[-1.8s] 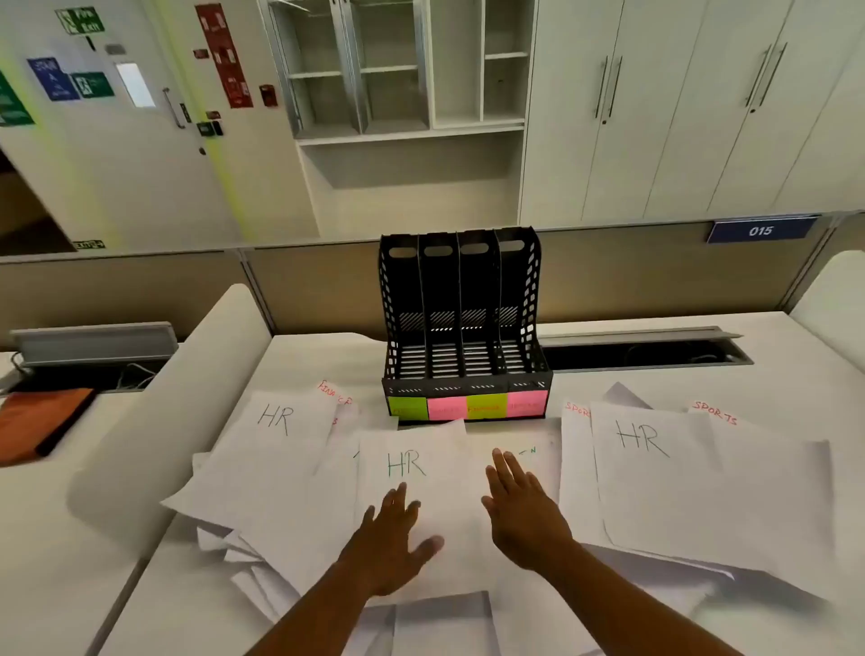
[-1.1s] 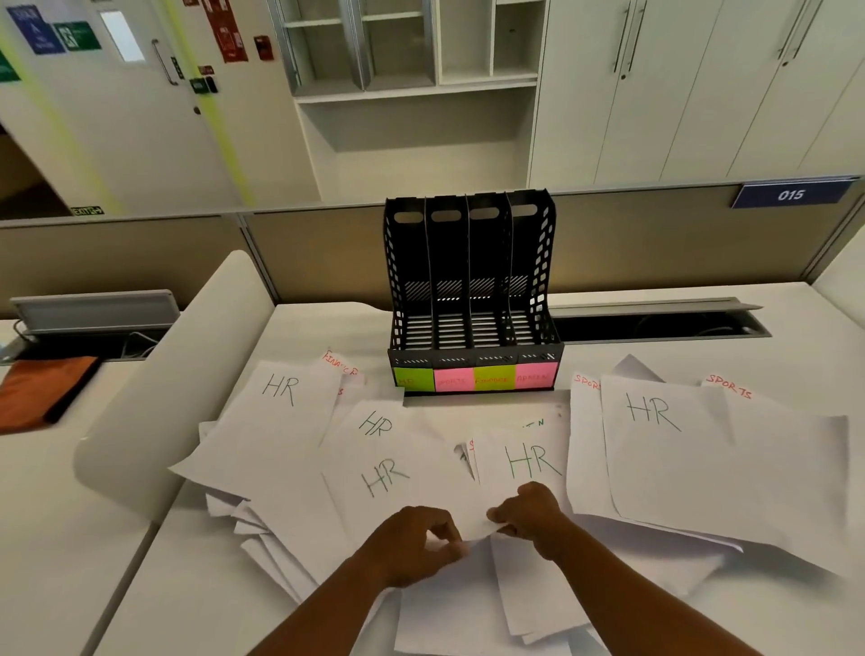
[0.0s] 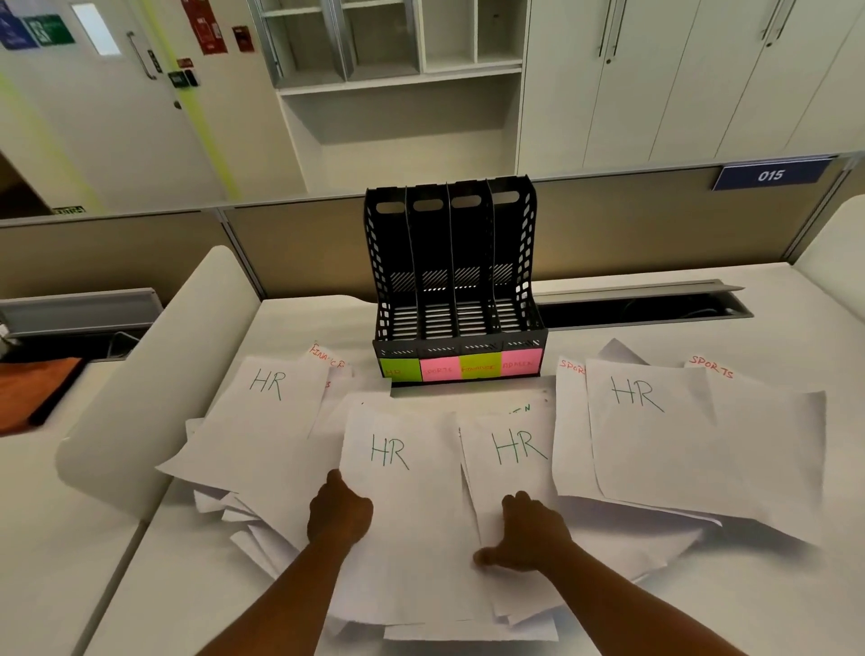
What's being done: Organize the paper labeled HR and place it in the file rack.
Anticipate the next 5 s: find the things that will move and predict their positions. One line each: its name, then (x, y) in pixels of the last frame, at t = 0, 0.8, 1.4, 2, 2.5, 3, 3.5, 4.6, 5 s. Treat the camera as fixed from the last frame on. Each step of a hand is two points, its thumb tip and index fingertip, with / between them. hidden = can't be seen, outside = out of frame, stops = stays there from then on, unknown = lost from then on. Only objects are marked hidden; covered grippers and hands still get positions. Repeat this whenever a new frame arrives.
stack of white papers labeled HR: (409, 514) (403, 503) (426, 501) (429, 480) (471, 497) (493, 532) (487, 533) (438, 468) (476, 477)
white sheet labeled HR: (520, 503) (528, 493) (434, 498) hidden hidden hidden hidden hidden hidden
white sheet labeled HR: (660, 436) (660, 436) (660, 436) (660, 436) (665, 439) (670, 442) (511, 505) hidden hidden
white sheet labeled HR: (297, 487) (297, 487) (297, 487) (297, 487) (297, 487) (297, 487) (297, 487) (297, 487) (332, 469)
left hand: (356, 505)/(339, 479) (364, 500)/(342, 474) (391, 454)/(388, 448) (377, 449)/(385, 453) (405, 454)/(415, 460) (434, 483)/(437, 484) (430, 469)/(432, 465) (381, 451)/(385, 456) (380, 561)/(363, 470)
right hand: (472, 553)/(508, 508) (488, 482)/(502, 489) (396, 485)/(396, 474) (545, 465)/(556, 446) (609, 501)/(620, 485) (614, 491)/(612, 484) (478, 505)/(468, 500) (474, 455)/(483, 441) (523, 471)/(524, 453)

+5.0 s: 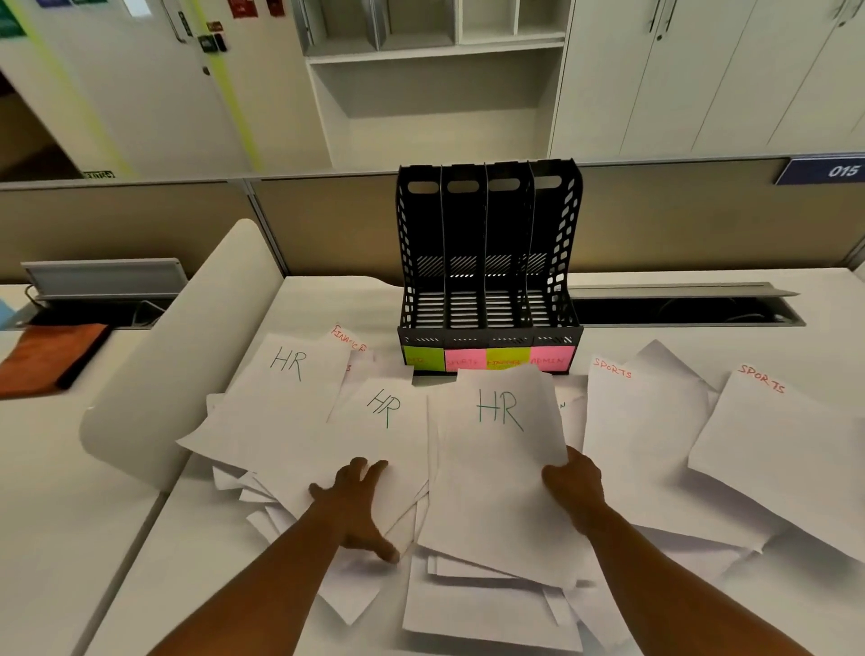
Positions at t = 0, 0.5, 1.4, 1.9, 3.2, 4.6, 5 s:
stack of white papers labeled HR: (497, 476) (508, 481) (470, 482) (456, 473) (455, 473) (474, 444) (470, 442)
white sheet labeled HR: (351, 457) (366, 450) (461, 486) hidden hidden hidden hidden
left hand: (396, 555)/(382, 460) (367, 480)/(378, 458) (467, 464)/(471, 461) (328, 445)/(293, 421) (282, 469)/(276, 436) (421, 404)/(375, 389) (448, 390)/(438, 379)
right hand: (548, 474)/(550, 455) (553, 473)/(565, 462) (503, 464)/(509, 450) (501, 455)/(500, 444) (498, 453)/(498, 446) (520, 427)/(520, 415) (496, 416)/(502, 405)

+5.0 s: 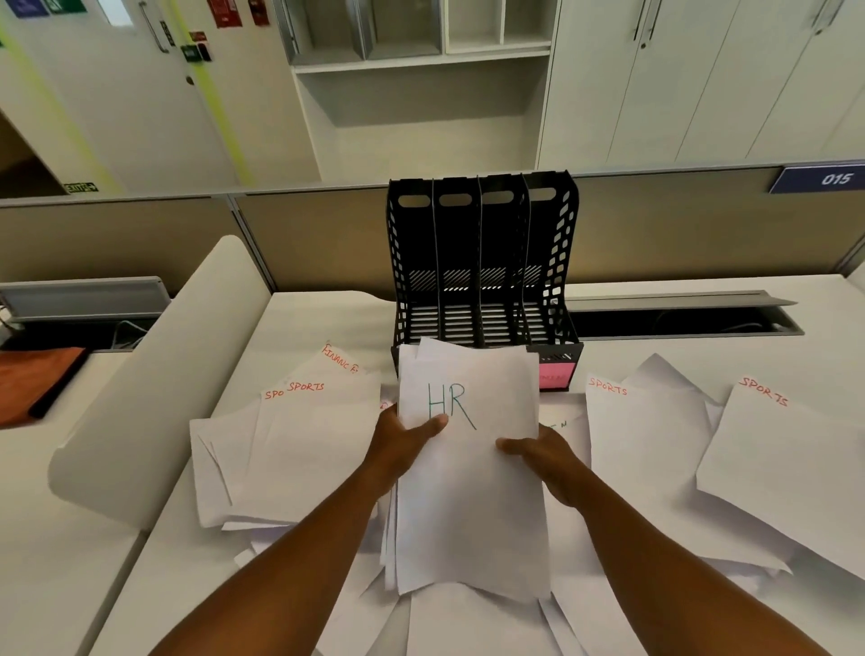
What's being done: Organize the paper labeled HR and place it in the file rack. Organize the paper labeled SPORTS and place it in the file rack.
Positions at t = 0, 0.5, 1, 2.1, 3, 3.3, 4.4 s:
stack of white papers labeled HR: (470, 471) (464, 351) (473, 386) (525, 372) (421, 271) (445, 212) (414, 287)
left hand: (446, 416)/(435, 404) (443, 336)/(414, 309) (447, 363)/(439, 349) (489, 400)/(473, 380) (403, 403)/(382, 387) (406, 434)/(377, 403) (326, 422)/(307, 420)
right hand: (497, 442)/(502, 429) (497, 350)/(517, 330) (509, 371)/(517, 362) (533, 389)/(541, 379) (473, 287)/(465, 305) (459, 260)/(446, 263) (416, 317)/(433, 311)

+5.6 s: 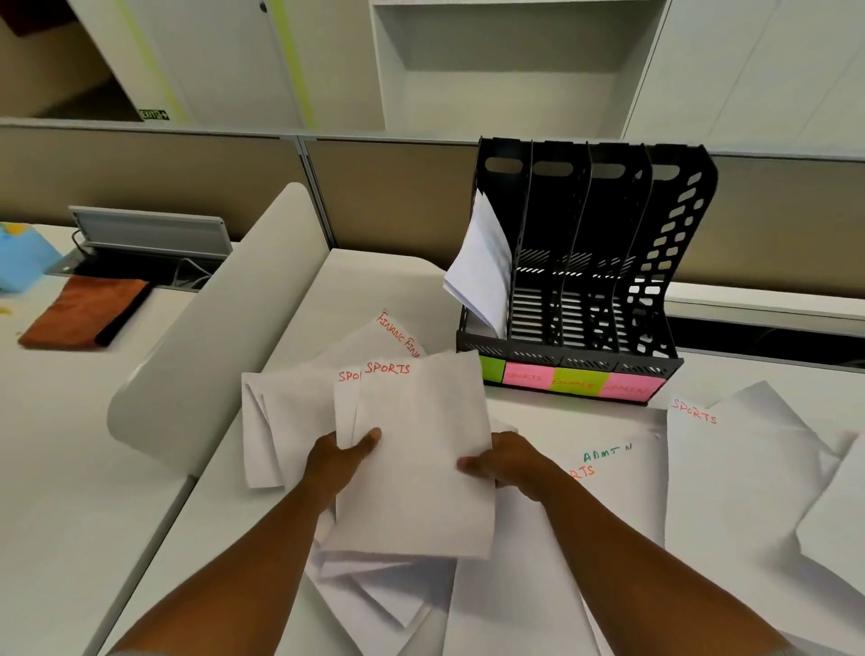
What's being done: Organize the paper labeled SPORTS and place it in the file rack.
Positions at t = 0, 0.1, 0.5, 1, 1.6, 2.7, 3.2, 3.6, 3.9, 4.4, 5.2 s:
stack of white papers labeled SPORTS: (412, 457) (425, 480) (489, 516) (490, 553) (484, 551) (487, 551) (473, 544) (552, 564) (553, 559) (563, 576) (574, 574)
white sheet labeled SPORTS: (615, 541) (615, 541) (615, 541) (615, 541) (623, 581) (577, 560) (564, 576) (556, 545) hidden hidden hidden
white sheet labeled SPORTS: (743, 507) (743, 507) (743, 507) (743, 507) (743, 507) (743, 507) (743, 507) (743, 507) (743, 507) (753, 506) (595, 497)
left hand: (377, 427)/(362, 436) (372, 424)/(363, 441) (400, 449)/(395, 461) (442, 489)/(425, 468) (429, 490)/(416, 468) (486, 482)/(463, 473) (454, 467)/(450, 472) (495, 468)/(470, 454) (509, 493)/(486, 481) (505, 498)/(491, 490) (513, 479)/(509, 465)
right hand: (457, 464)/(468, 453) (472, 481)/(484, 472) (542, 528)/(554, 510) (542, 523)/(560, 518) (573, 537)/(600, 505) (544, 502)/(529, 494) (530, 520)/(506, 502) (509, 513)/(504, 515) (582, 486)/(584, 485) (669, 548)/(694, 529) (567, 538)/(555, 512)

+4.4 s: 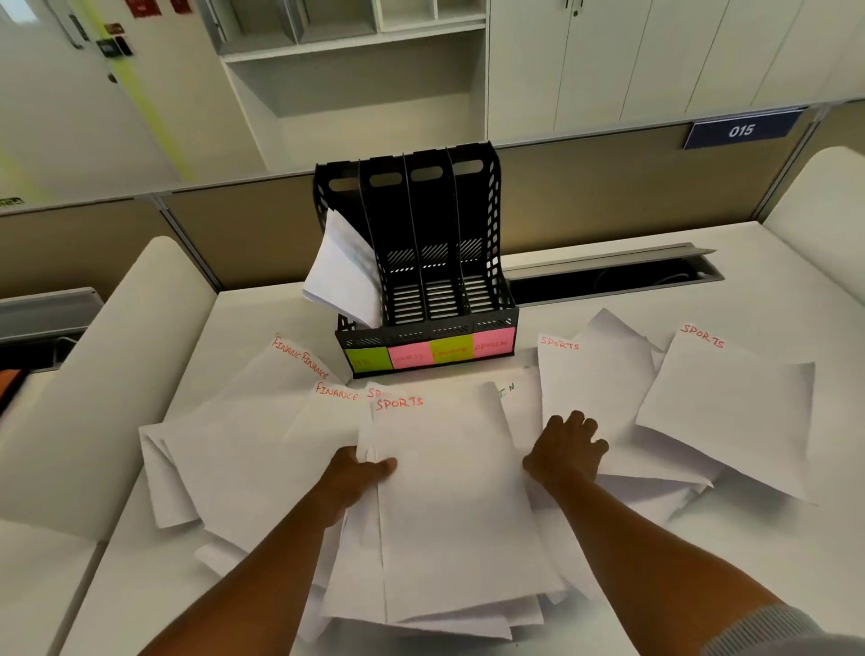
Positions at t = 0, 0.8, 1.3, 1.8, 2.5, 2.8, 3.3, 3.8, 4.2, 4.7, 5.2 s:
stack of white papers labeled SPORTS: (449, 500) (461, 499) (480, 467) (506, 463) (506, 462) (494, 461) (490, 458) (462, 421) (444, 407) (427, 361) (432, 377)
white sheet labeled SPORTS: (608, 410) (487, 439) hidden hidden hidden hidden hidden hidden hidden hidden hidden
white sheet labeled SPORTS: (730, 406) (730, 406) (730, 406) (727, 414) (687, 406) (550, 359) (484, 429) hidden hidden hidden hidden
left hand: (397, 457)/(387, 455) (405, 441)/(403, 432) (430, 433)/(417, 429) (462, 423)/(451, 419) (456, 424)/(445, 422) (441, 429)/(430, 428) (441, 428)/(427, 426) (404, 429)/(397, 423) (409, 398)/(393, 393) (405, 348)/(374, 330) (401, 357)/(373, 340)
right hand: (537, 456)/(553, 435) (446, 469)/(439, 454) (501, 399)/(508, 396) (629, 424)/(640, 400) (614, 394)/(618, 382) (516, 389)/(512, 381) (438, 453)/(450, 450) (500, 392)/(519, 386) (480, 393)/(480, 371) (451, 345)/(466, 327) (470, 364)/(477, 352)

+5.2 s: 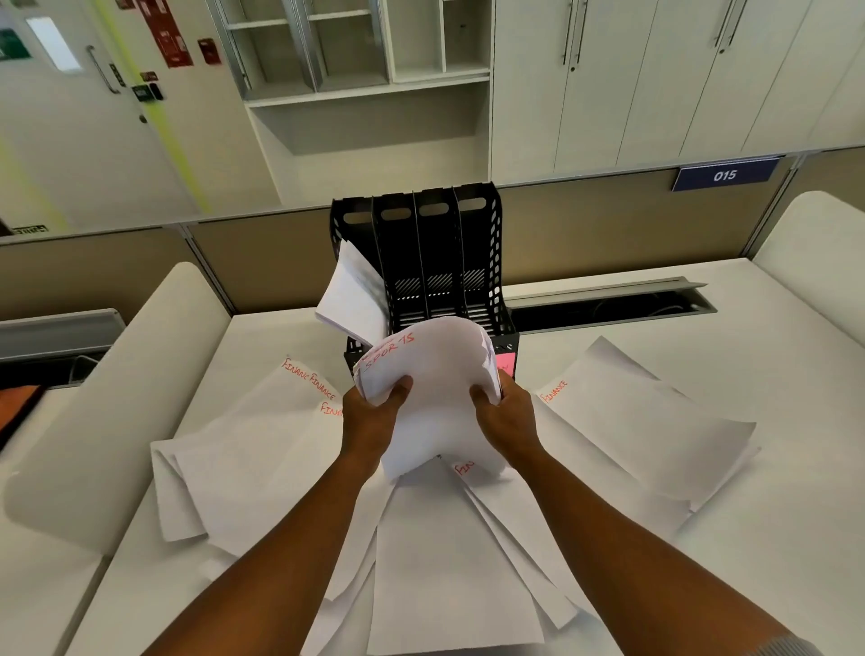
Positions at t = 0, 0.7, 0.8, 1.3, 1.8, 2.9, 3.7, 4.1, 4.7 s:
stack of white papers labeled SPORTS: (435, 395) (436, 398) (436, 398) (438, 391) (442, 346) (442, 300) (403, 247) (397, 260) (385, 287)
left hand: (407, 375)/(381, 359) (361, 326)/(369, 325) (350, 332)/(372, 336) (398, 354)/(394, 353) (425, 365)/(409, 351) (388, 392)/(371, 376) (358, 421)/(342, 407) (328, 423)/(306, 413) (310, 449)/(274, 442)
right hand: (472, 383)/(478, 373) (465, 381)/(473, 365) (466, 384)/(471, 369) (479, 378)/(486, 365) (459, 358)/(477, 347) (485, 325)/(480, 333) (427, 284)/(421, 286) (413, 295)/(407, 300) (400, 320)/(404, 313)

